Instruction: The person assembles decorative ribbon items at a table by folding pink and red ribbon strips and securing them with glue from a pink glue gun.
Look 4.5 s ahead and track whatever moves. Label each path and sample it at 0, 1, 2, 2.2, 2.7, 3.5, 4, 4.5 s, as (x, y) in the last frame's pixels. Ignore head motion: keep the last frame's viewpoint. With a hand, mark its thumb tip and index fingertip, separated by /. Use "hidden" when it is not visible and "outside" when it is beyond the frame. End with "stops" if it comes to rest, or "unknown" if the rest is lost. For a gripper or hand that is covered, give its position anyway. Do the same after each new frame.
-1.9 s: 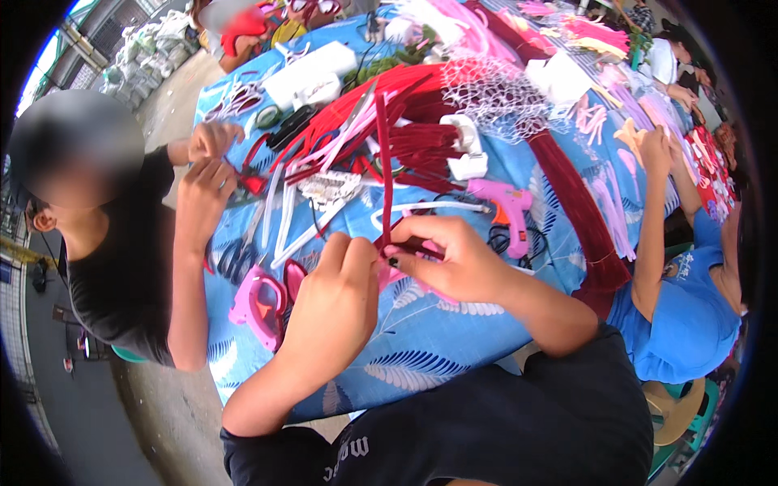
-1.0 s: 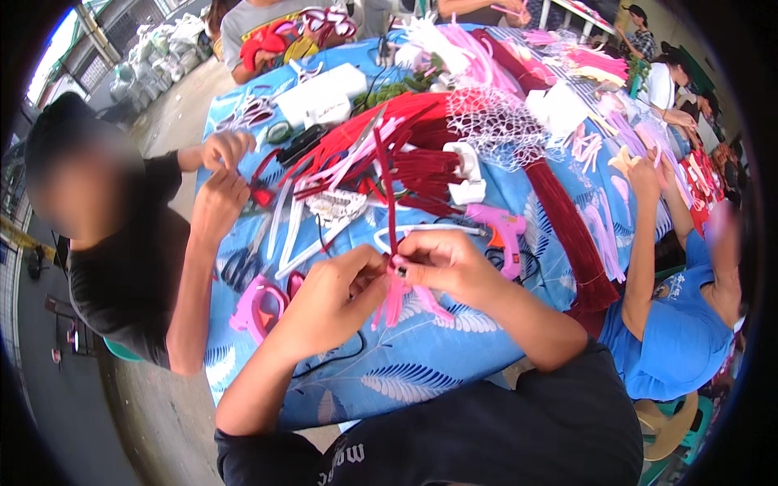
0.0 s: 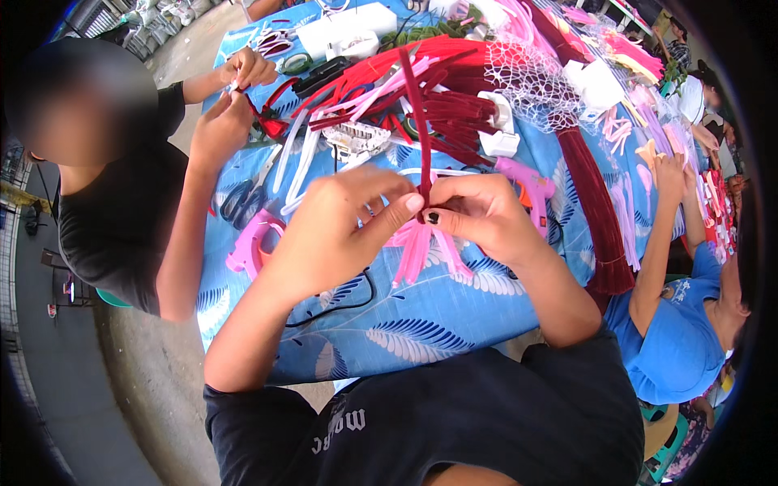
left hand: (414, 213)/(403, 206) (402, 222)/(412, 214) (407, 213)/(398, 209) (405, 212)/(395, 208) (404, 223)/(393, 215) (409, 222)/(405, 207) (418, 230)/(419, 217) (418, 232)/(423, 221)
right hand: (431, 220)/(423, 212) (433, 230)/(426, 222) (425, 235)/(411, 218) (424, 231)/(413, 214) (424, 237)/(414, 224) (426, 236)/(407, 212) (419, 246)/(396, 245) (417, 252)/(399, 271)

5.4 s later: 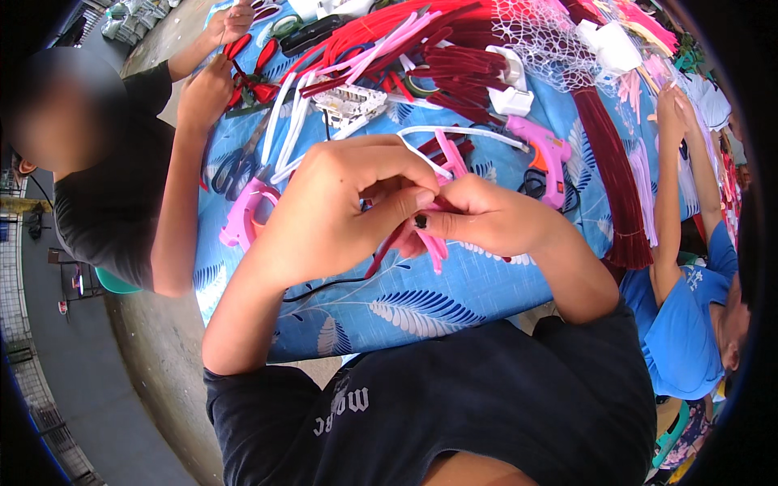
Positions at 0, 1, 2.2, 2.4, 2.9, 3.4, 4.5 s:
pink and dark red pipe-cleaner petal: (428, 219) (430, 214) (426, 215) (426, 212) (426, 214) (424, 218) (408, 194)
left hand: (419, 198)/(429, 193) (419, 172)/(396, 192) (415, 182)/(366, 195) (411, 182)/(363, 194) (408, 177)/(364, 190) (451, 186)/(438, 210) (421, 165)/(411, 187)
right hand: (418, 227)/(400, 232) (429, 235)/(438, 280) (417, 237)/(416, 276) (421, 235)/(421, 275) (417, 240)/(440, 280) (420, 246)/(435, 286) (418, 228)/(445, 260)

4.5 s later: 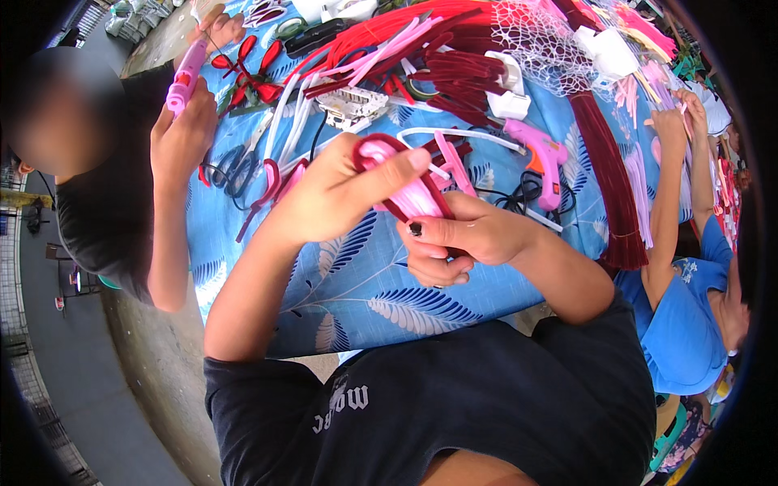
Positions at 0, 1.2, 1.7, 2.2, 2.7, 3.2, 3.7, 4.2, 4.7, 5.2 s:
pink and dark red pipe-cleaner petal: (408, 192) (404, 184) (404, 171) (407, 189) (410, 176) (408, 184) (408, 193) (412, 194) (413, 190) (414, 200)
left hand: (422, 164)/(412, 186) (419, 160)/(410, 184) (440, 185)/(431, 191) (403, 145)/(395, 166) (398, 147)/(399, 122) (393, 155)/(397, 141) (401, 161)/(403, 152) (426, 156)/(446, 160) (391, 210)/(416, 154) (395, 212)/(422, 176)
right hand: (418, 224)/(443, 257) (413, 211)/(401, 211) (418, 211)/(427, 251) (419, 220)/(438, 260) (419, 207)/(435, 252) (413, 214)/(415, 249) (407, 218)/(395, 244) (415, 221)/(422, 260) (420, 217)/(434, 252) (411, 228)/(409, 261)

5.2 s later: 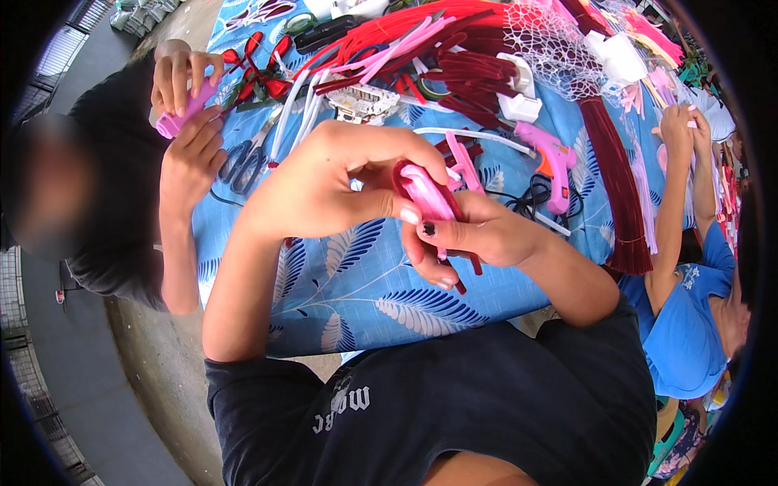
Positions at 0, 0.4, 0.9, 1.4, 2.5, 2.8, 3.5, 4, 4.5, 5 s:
pink and dark red pipe-cleaner petal: (428, 200) (424, 208) (409, 240) (403, 317) (404, 311) (425, 282) (454, 248) (550, 305) (456, 242) (462, 240)
pink glue gun with orange trigger: (554, 153) (554, 153) (554, 153) (554, 153) (611, 173) (576, 135) (516, 94) (525, 102) (544, 149) (543, 148)
translucent glue stick: hidden hidden hidden hidden (652, 165) (627, 79) outside outside (532, 34) (509, 18)
left hand: (408, 213)/(436, 176) (398, 218)/(429, 186) (408, 201)/(434, 204) (554, 190)/(564, 183) (625, 159)/(637, 154) (598, 106)/(602, 104) (522, 43)/(535, 44) (497, 26)/(509, 32) (545, 77)/(555, 89) (530, 61)/(543, 65)
right hand: (425, 229)/(421, 262) (418, 249)/(422, 276) (412, 276)/(440, 304) (430, 348)/(456, 351) (423, 339)/(456, 335) (437, 316)/(463, 319) (461, 282)/(456, 300) (484, 249)/(504, 229) (467, 191)/(483, 191) (471, 200)/(486, 187)

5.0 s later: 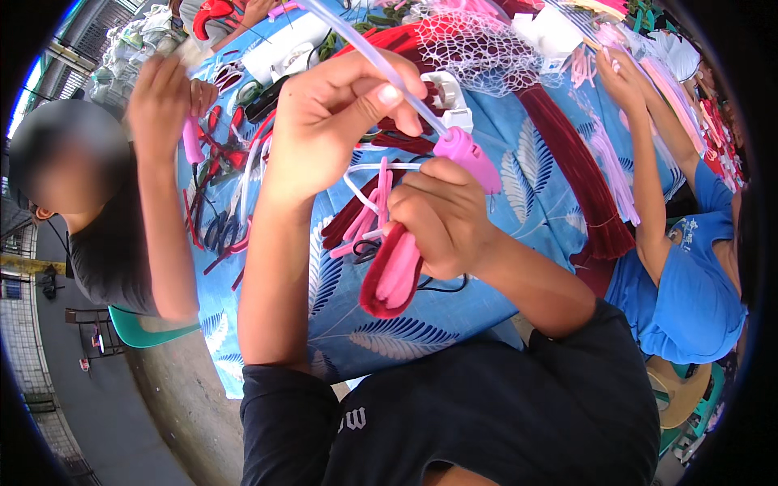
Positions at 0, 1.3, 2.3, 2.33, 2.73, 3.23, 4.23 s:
pink and dark red pipe-cleaner petal: (394, 270) (396, 182) (380, 223) (380, 223) (379, 224) (374, 233) (371, 235)
pink glue gun with orange trigger: (466, 160) (472, 142) (462, 161) stops
translucent glue stick: (371, 57) (245, 76) (389, 72) (387, 70) (397, 70) (404, 70) (416, 66)
left hand: (402, 90)/(421, 86) (213, 74)/(219, 65) (390, 76)/(381, 65) (388, 77)/(380, 66) (406, 82)/(399, 66) (412, 86)/(398, 73) (426, 105)/(413, 92)
right hand: (398, 232)/(404, 218) (417, 184)/(412, 171) (396, 205)/(391, 193) (395, 205)/(391, 193) (397, 210)/(394, 196) (393, 214)/(394, 204) (390, 211)/(393, 207)

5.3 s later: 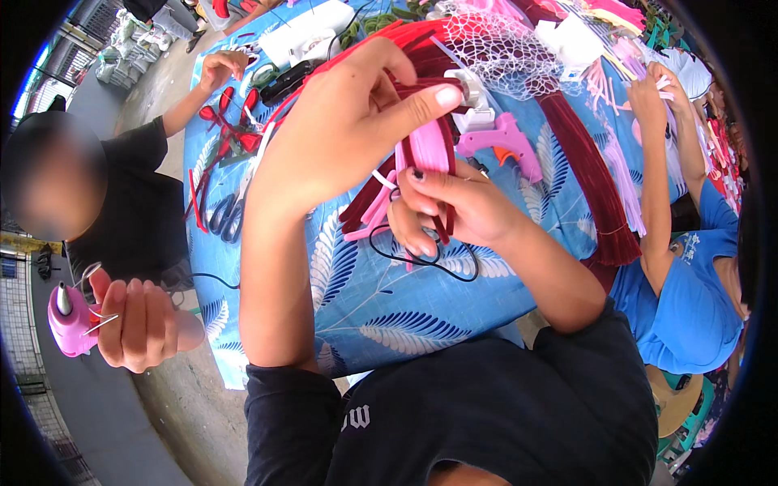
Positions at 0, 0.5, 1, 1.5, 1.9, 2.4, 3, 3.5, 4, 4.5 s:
pink and dark red pipe-cleaner petal: (428, 148) (418, 164) (402, 206) (404, 206) (400, 207) (411, 212) (439, 207) stops
left hand: (440, 95)/(410, 98) (409, 141)/(419, 121) (397, 187)/(409, 183) (409, 177)/(370, 188) (402, 178)/(362, 195) (427, 188)/(400, 212) (441, 181)/(407, 195) (444, 189)/(412, 194) (460, 187)/(429, 192) (473, 234)/(420, 231)
right hand: (420, 173)/(434, 209) (420, 194)/(431, 234) (395, 216)/(380, 244) (393, 219)/(412, 252) (396, 234)/(421, 270) (404, 237)/(428, 266) (431, 228)/(463, 257) (430, 231)/(461, 269) (429, 236)/(455, 274) (437, 259)/(464, 284)

